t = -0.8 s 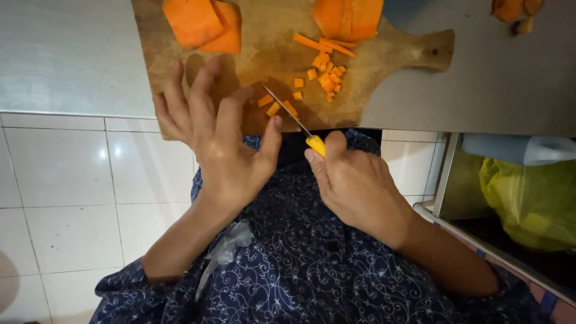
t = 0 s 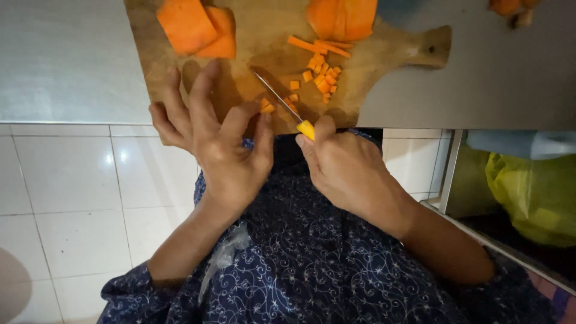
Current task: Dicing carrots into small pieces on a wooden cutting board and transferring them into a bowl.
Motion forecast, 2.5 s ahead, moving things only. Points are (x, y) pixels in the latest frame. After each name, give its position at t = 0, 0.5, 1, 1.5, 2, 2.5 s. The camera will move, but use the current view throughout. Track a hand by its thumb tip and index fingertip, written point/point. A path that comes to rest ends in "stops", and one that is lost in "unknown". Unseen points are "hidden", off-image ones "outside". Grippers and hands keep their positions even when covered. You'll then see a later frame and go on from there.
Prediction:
yellow-handled knife: (298, 120) (295, 134) (296, 133) (328, 111) (340, 103) (368, 106)
left hand: (268, 107)/(259, 114) (269, 107)/(260, 117) (270, 108)/(255, 117) (270, 96)/(270, 85) (310, 119)/(331, 78) (310, 34)/(298, 28)
right hand: (299, 144)/(320, 140) (300, 155)/(320, 153) (303, 152)/(319, 148) (342, 141)/(352, 130) (359, 132)/(367, 117) (384, 133)/(392, 122)

